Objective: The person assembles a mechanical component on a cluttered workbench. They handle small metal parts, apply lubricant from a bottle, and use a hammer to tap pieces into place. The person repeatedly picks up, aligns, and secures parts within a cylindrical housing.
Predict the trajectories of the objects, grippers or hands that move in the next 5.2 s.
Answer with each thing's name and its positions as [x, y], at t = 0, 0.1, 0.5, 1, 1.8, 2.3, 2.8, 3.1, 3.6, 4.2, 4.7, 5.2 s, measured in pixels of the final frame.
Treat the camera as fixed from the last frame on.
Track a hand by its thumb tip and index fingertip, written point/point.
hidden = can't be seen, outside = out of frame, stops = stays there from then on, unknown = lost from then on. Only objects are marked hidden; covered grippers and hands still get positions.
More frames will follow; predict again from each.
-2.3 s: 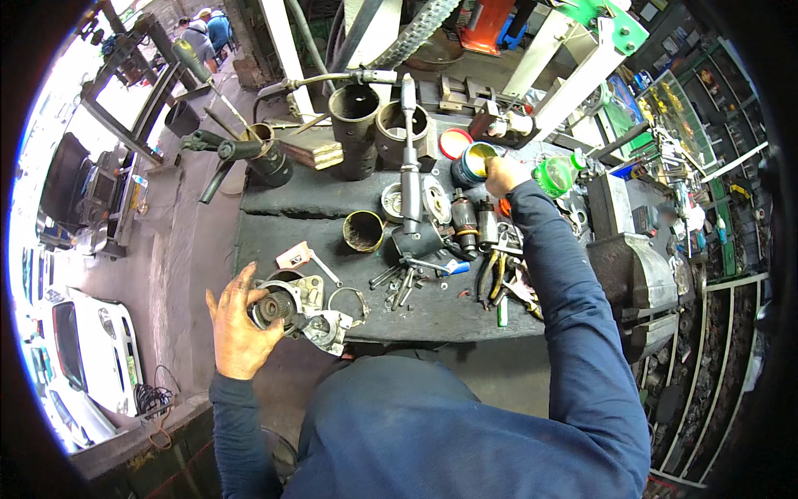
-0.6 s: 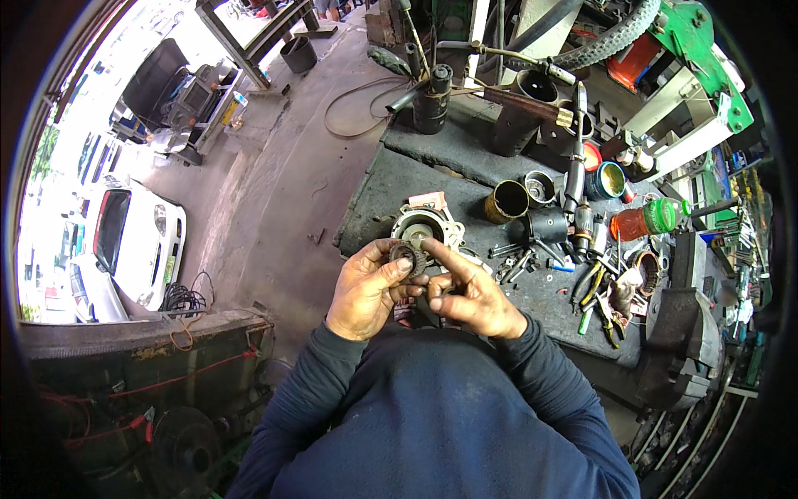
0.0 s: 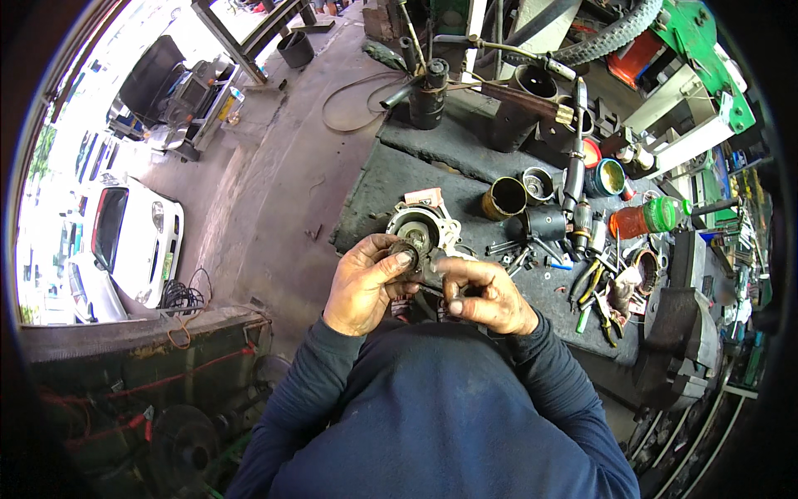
dark steel pinion gear assembly: [405, 258] [406, 254] [415, 247] [407, 247] [408, 238] stops
left hand: [397, 254]/[401, 242] [400, 253]/[403, 241] [407, 250]/[411, 239] [395, 247]/[399, 239] [406, 236]/[397, 217] [411, 253]/[403, 225] [410, 256]/[406, 231] [407, 257]/[407, 226] [406, 256]/[405, 227] [402, 260]/[404, 231] [378, 253]/[367, 218] [405, 258]/[402, 236]
right hand: [449, 307]/[429, 248] [451, 297]/[426, 241] [479, 289]/[439, 240] [438, 285]/[430, 233] [499, 294]/[502, 272] [512, 269]/[503, 250] [492, 250]/[488, 234] [498, 266]/[498, 249] [494, 268]/[496, 257] [498, 271]/[496, 263] [429, 248]/[428, 235] [437, 243]/[435, 229]

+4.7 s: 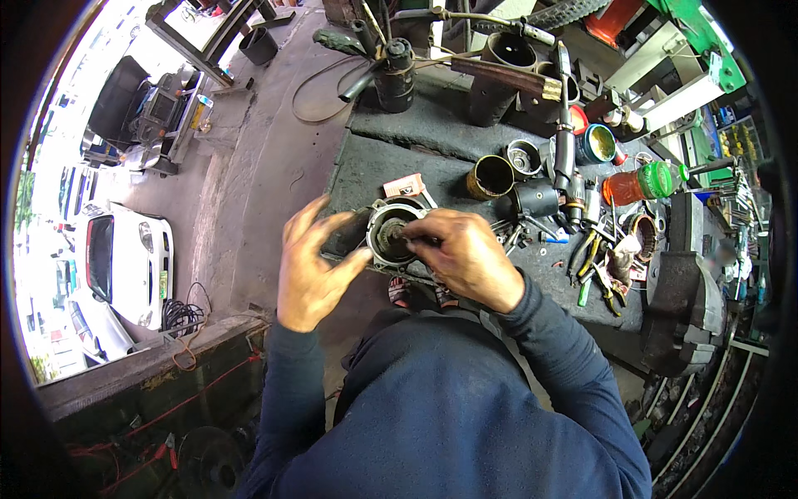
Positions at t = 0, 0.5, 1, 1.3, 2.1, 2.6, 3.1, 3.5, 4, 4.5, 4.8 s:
stained pinkish rag: [625, 256] [625, 256] [625, 256] [625, 256] [625, 256] [623, 252] [591, 291] [542, 284] [557, 284] [569, 273] [627, 260]
left hand: [362, 257]/[346, 221] [391, 256]/[385, 234] [384, 240]/[376, 230] [377, 236]/[371, 231] [372, 243]/[372, 226] [385, 316]/[370, 275] [534, 265]/[547, 262] [511, 260]/[525, 262] [535, 286]/[541, 282] [517, 264]/[529, 264] [528, 275]/[516, 257]
right hand: [415, 245]/[412, 232] [423, 237]/[419, 222] [530, 297]/[534, 285] [532, 301]/[536, 289] [551, 292]/[556, 279] [610, 272]/[621, 255] [582, 294]/[584, 259] [513, 296]/[520, 274] [542, 288]/[541, 269] [522, 291]/[525, 271] [589, 272]/[600, 259]

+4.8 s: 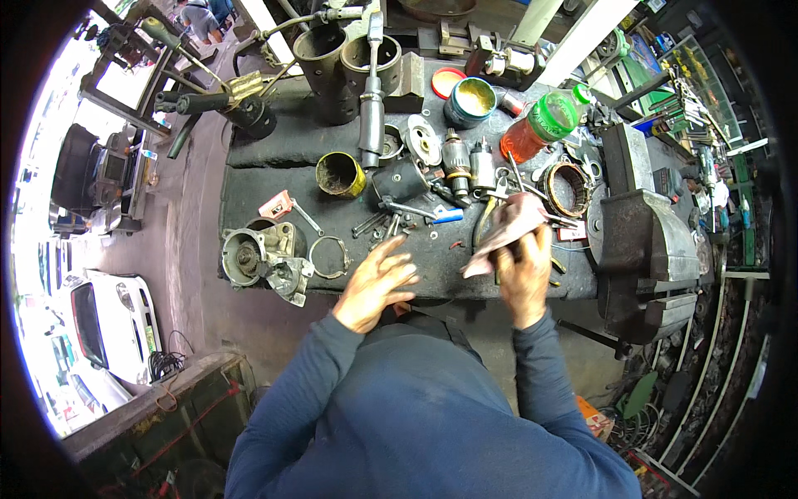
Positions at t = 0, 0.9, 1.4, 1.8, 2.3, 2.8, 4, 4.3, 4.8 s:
aluminium starter end cover: [424, 140] hidden hidden [471, 121] [239, 332] [232, 267] [254, 259] stops
stained pinkish rag: [509, 227] [484, 212] stops
left hand: [408, 266]/[405, 248] [309, 387]/[310, 387] [259, 333]/[259, 332] [273, 351]/[272, 349] [293, 355]/[247, 287] [260, 286]/[221, 253] [261, 288]/[253, 224] [252, 283]/[252, 223] [249, 282]/[248, 222]
right hand: [497, 248]/[506, 230] [416, 244]/[420, 225] [437, 151]/[446, 145] [479, 144]/[491, 146] [285, 322]/[293, 316] [396, 284]/[402, 273] [410, 283]/[416, 268] [422, 276]/[429, 265] [395, 255]/[397, 249]

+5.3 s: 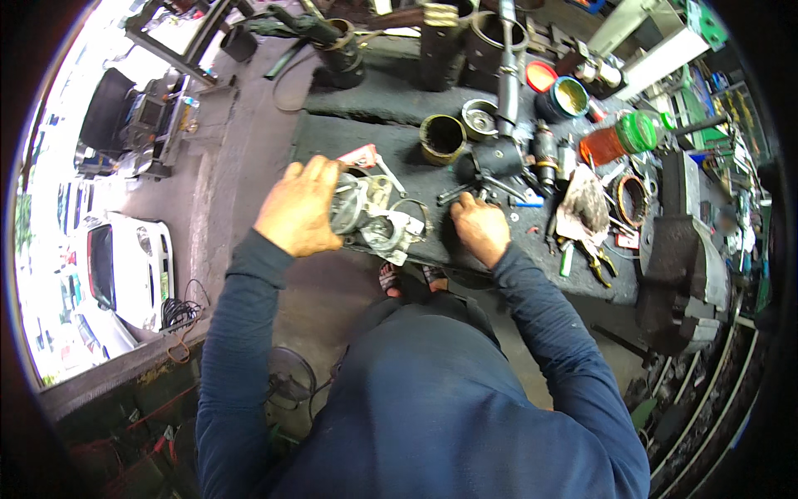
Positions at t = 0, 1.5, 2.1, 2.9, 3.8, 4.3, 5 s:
aluminium starter end cover: [345, 205] [352, 201] [355, 200] [352, 198] [345, 204] [350, 205] [377, 192]
left hand: [333, 233]/[339, 166] [351, 239]/[339, 166] [349, 234]/[339, 161] [349, 235]/[334, 159] [336, 233]/[333, 161] [340, 234]/[333, 164] [368, 228]/[360, 164]
right hand: [461, 218]/[464, 217] [381, 182]/[375, 174] [379, 182]/[377, 168] [376, 179]/[373, 167] [362, 188]/[366, 174] [373, 183]/[373, 172] [396, 182]/[387, 169]

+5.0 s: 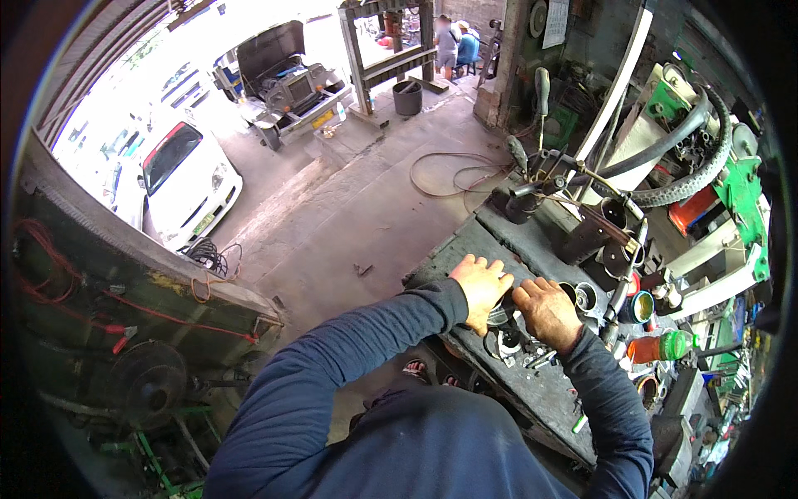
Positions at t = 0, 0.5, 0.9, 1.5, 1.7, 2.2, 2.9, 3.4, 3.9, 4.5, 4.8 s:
aluminium starter end cover: [500, 308] [499, 312] [495, 313] [477, 305] [477, 304] [478, 312] [478, 317] [486, 319] stops
left hand: [477, 329]/[500, 282] [475, 330]/[500, 282] [474, 327]/[499, 278] [454, 320]/[487, 270] [456, 322]/[490, 270] [454, 322]/[486, 278] [454, 325]/[486, 283] [459, 323]/[492, 284] [462, 330]/[493, 287] [463, 322]/[493, 281] [465, 327]/[495, 281]
right hand: [521, 310]/[519, 298] [523, 313]/[524, 306] [511, 312]/[525, 317] [497, 325]/[499, 328] [492, 322]/[498, 323] [490, 327]/[501, 323] [488, 335]/[501, 323] [487, 340]/[502, 329] stops

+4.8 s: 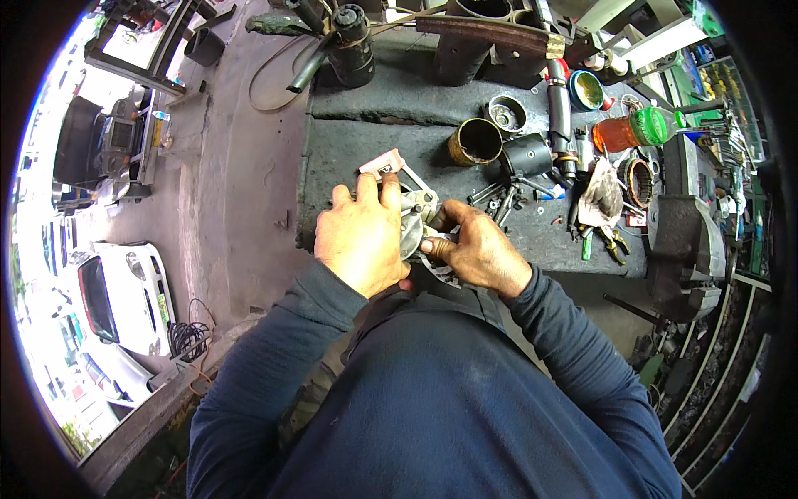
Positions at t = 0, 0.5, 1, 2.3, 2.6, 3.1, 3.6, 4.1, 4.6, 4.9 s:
aluminium starter end cover: [409, 230] [402, 225] [388, 232] [378, 231] [376, 231] [380, 233] [384, 232] [394, 226] [390, 230] [382, 233]
left hand: [388, 253]/[380, 182] [385, 246]/[375, 184] [383, 255]/[367, 192] [372, 251]/[362, 184] [374, 255]/[358, 187] [378, 253]/[366, 189] [380, 253]/[366, 186] [386, 250]/[371, 184] [386, 253]/[372, 187] [378, 250]/[369, 189]
right hand: [424, 244]/[433, 228] [426, 211]/[418, 191] [402, 213]/[397, 189] [391, 208]/[397, 188] [392, 213]/[394, 193] [392, 210]/[396, 192] [397, 209]/[396, 188] [410, 207]/[408, 190] [406, 208]/[408, 189] [393, 209]/[394, 191]

